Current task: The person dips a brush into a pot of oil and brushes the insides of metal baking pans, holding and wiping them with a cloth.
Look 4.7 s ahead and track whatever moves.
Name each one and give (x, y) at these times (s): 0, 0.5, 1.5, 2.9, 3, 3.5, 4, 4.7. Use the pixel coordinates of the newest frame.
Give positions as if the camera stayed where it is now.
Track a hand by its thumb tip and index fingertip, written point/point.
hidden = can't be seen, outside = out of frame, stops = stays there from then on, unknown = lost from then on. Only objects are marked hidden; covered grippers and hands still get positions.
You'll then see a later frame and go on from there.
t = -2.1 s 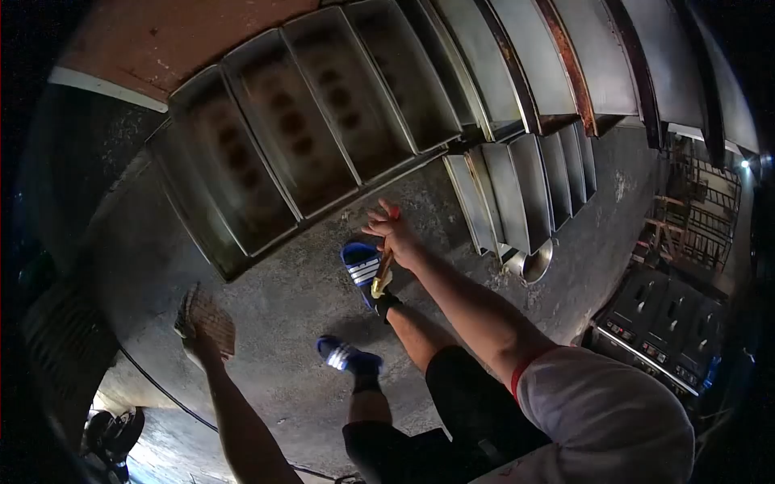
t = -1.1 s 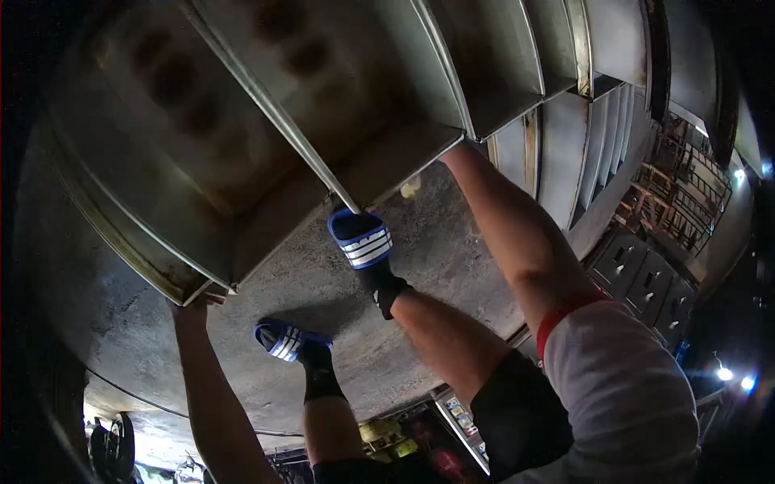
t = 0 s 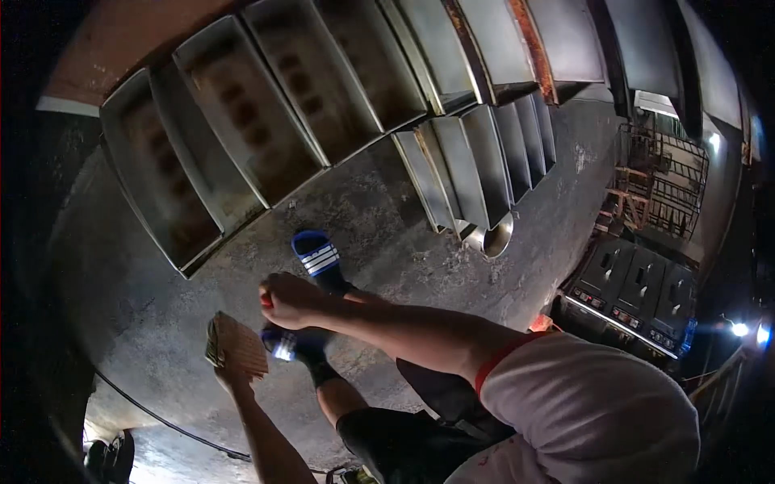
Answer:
wooden brush with red-tipped handle: (268, 305) (498, 267) (535, 231) (552, 194) (539, 217) (510, 229) (566, 170) (543, 145)
folded checkered cloth: (235, 345) (377, 348) (483, 320) (539, 270) (541, 275) (532, 294) (541, 287) (552, 250)
left hand: (224, 345)/(226, 345) (380, 358)/(362, 354) (487, 329)/(474, 329) (544, 279)/(536, 282) (546, 282)/(539, 284) (537, 302)/(529, 301) (545, 293)/(537, 292) (556, 257)/(550, 255)
right hand: (270, 306)/(273, 302) (506, 276)/(506, 269) (557, 232)/(554, 228) (568, 205)/(569, 199) (555, 226)/(552, 222) (521, 225)/(521, 222) (584, 173)/(584, 170) (556, 149)/(558, 146)

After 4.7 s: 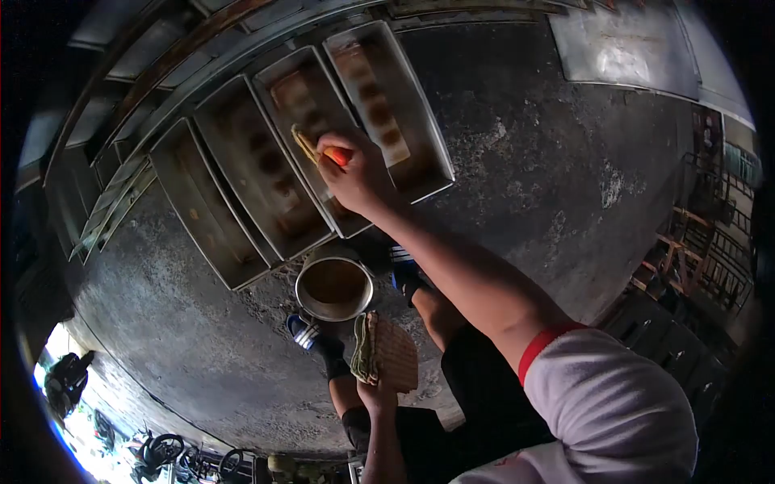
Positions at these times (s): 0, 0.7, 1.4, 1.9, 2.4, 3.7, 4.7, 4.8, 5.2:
wooden brush with red-tipped handle: (317, 150) (234, 261) hidden hidden (258, 264) stops
folded checkered cloth: (383, 352) (285, 362) (263, 353) (262, 357) (280, 364) (272, 376) (316, 372) (311, 373) (315, 366)
set of four linked stained metal loaf pans: (297, 148) (297, 148) (288, 167) (286, 167) (277, 171) (276, 175) (288, 157) (290, 157) (281, 166)
left hand: (381, 366)/(373, 358) (286, 371)/(283, 363) (261, 363)/(258, 355) (262, 370)/(258, 362) (283, 372)/(274, 360) (283, 376)/(281, 364) (318, 377)/(308, 367) (307, 374)/(312, 364) (314, 379)/(309, 368)
right hand: (321, 158)/(324, 149) (229, 284)/(223, 273) (194, 223)/(201, 214) (192, 223)/(202, 215) (197, 249)/(214, 225) (211, 246)/(219, 239) (230, 206)/(250, 183) (232, 199)/(247, 183) (234, 197)/(244, 189)

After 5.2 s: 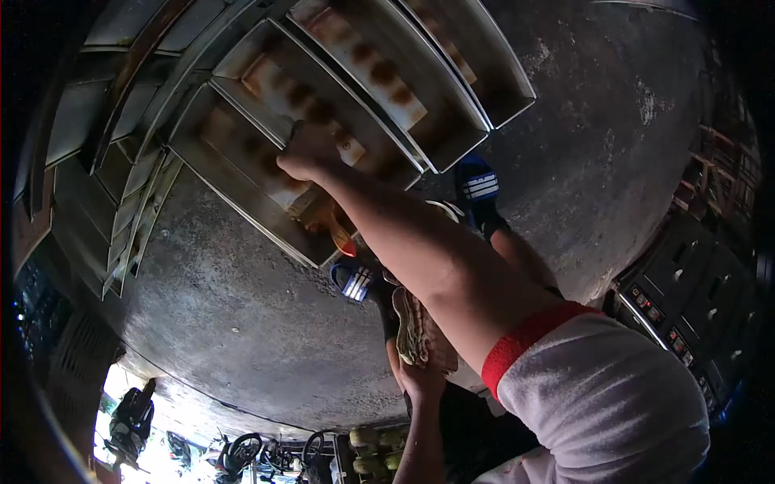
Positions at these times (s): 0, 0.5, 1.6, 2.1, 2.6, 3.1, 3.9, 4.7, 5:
wooden brush with red-tipped handle: (335, 227) (335, 227) (335, 227) (335, 227) (304, 229) (314, 230) (302, 219) (198, 224) (201, 169)
folded checkered cloth: (421, 332) (416, 360) hidden (414, 351) (350, 302) (325, 280) (318, 271) (315, 269) (297, 257)
set of four linked stained metal loaf pans: (345, 103) (332, 125) (358, 100) (356, 105) (331, 115) (329, 119) (346, 129) (332, 133) (330, 126)
left hand: (423, 347)/(413, 336) (423, 355)/(410, 346) (402, 361)/(405, 347) (416, 345)/(407, 333) (345, 307)/(339, 302) (316, 276)/(311, 270) (328, 261)/(312, 257) (317, 266)/(297, 257) (318, 256)/(292, 255)
right hand: (287, 157)/(296, 147) (218, 308)/(220, 266) (278, 230)/(279, 215) (288, 251)/(291, 230) (321, 240)/(316, 244) (319, 238)/(309, 238) (292, 227)/(293, 219) (207, 231)/(202, 227) (197, 182)/(194, 178)

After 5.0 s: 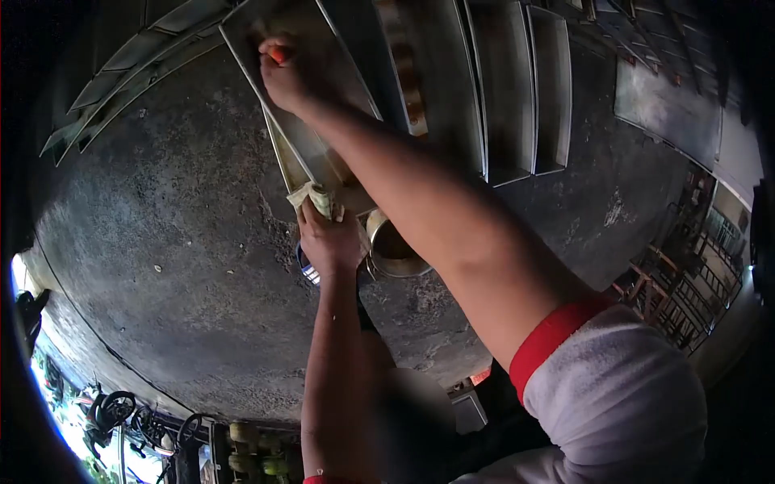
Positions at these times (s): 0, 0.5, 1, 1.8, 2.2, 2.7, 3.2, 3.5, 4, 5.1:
wooden brush with red-tipped handle: (272, 48) (308, 59) (333, 22) (375, 119) (374, 178) (458, 140) (440, 129) (456, 173) (467, 150) hidden
folded checkered cloth: (317, 202) (311, 210) (311, 206) (319, 205) (322, 201) (327, 202) (332, 202) (325, 207) (344, 225) (330, 199)
set of four linked stained metal loaf pans: (424, 97) (434, 82) (442, 100) (450, 98) (444, 97) (465, 89) (468, 96) (462, 104) stops
left hand: (343, 210)/(311, 197) (343, 215)/(314, 206) (337, 211)/(314, 204) (350, 213)/(326, 201) (357, 209)/(330, 196) (355, 209)/(327, 194) (353, 210)/(325, 194) (348, 212)/(313, 197) (358, 205)/(321, 187) (357, 214)/(325, 195)
right hand: (260, 57)/(261, 50) (315, 63)/(308, 63) (321, 23)/(316, 12) (364, 125)/(363, 111) (371, 184)/(368, 174) (460, 153)/(462, 143) (447, 134)/(439, 128) (455, 184)/(456, 177) (453, 155)/(459, 152) (441, 81)/(439, 77)

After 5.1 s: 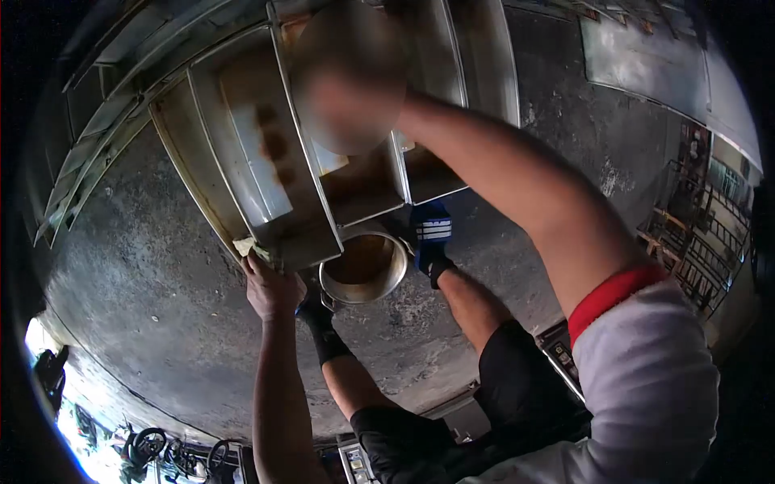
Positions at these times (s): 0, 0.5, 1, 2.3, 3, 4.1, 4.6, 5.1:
wooden brush with red-tipped handle: hidden (311, 47) hidden hidden (468, 159) (412, 46) outside (433, 6)
folded checkered cloth: (257, 253) (253, 250) hidden (262, 262) (271, 278) (281, 277) (262, 254) (260, 248)
set of four linked stained metal loaf pans: (363, 121) (367, 118) hidden (375, 119) (351, 115) (356, 124) (377, 115) (386, 111)
right hand: (328, 110)/(325, 106) (306, 20)/(304, 16) unknown

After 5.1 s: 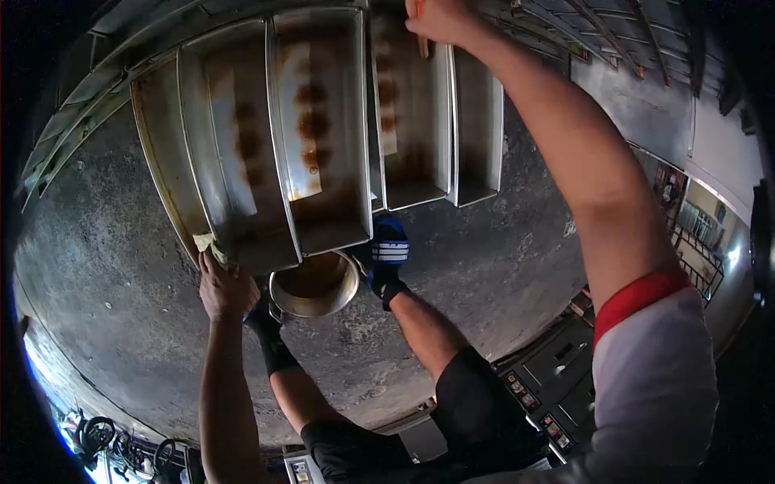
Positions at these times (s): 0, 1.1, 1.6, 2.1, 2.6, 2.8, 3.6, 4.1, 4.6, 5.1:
wooden brush with red-tipped handle: (421, 27) (486, 147) (475, 29) (473, 181) (481, 166) (486, 137) (443, 52) (486, 27) (482, 42) (489, 141)
folded checkered cloth: (213, 250) (214, 249) (233, 282) (220, 288) (209, 285) (207, 287) (228, 283) (220, 263) (214, 258) (217, 255)
set of four linked stained metal loaf pans: (357, 127) (360, 138) (331, 128) (312, 125) (301, 119) (298, 121) (331, 133) (338, 123) (348, 130) (352, 131)
left hand: (240, 263)/(210, 246) (239, 261)/(208, 245) (234, 259)/(204, 243) (216, 259)/(192, 245) (209, 263)/(185, 241) (207, 269)/(181, 246) (236, 261)/(206, 247) (237, 262)/(206, 246) (237, 260)/(203, 245) (236, 256)/(200, 245)
right hand: (412, 21)/(415, 21) (494, 151)/(495, 139) (470, 43)/(468, 36) (472, 187)/(475, 177) (479, 170)/(482, 168) (488, 140)/(490, 141) (439, 84)/(429, 74) (486, 28)/(486, 25) (478, 45)/(482, 43) (471, 103)/(477, 109)

